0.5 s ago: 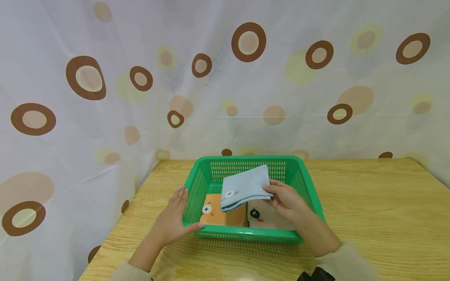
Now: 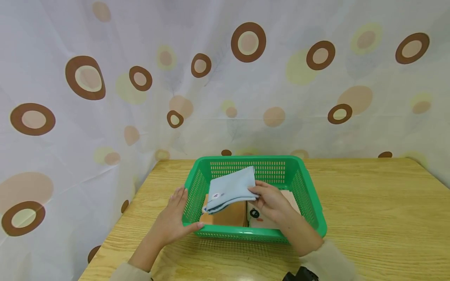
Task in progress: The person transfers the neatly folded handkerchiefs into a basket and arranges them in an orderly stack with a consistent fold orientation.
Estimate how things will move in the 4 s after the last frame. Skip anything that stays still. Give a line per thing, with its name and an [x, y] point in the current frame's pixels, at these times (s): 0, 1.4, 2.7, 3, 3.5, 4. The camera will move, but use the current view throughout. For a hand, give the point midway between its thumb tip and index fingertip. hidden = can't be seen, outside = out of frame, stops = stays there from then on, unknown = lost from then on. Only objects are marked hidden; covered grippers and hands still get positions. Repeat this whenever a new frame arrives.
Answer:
light blue folded handkerchief: [231, 189] [215, 197] [223, 208] stops
right hand: [253, 181] [232, 192] [248, 201] [263, 187] [286, 183] unknown

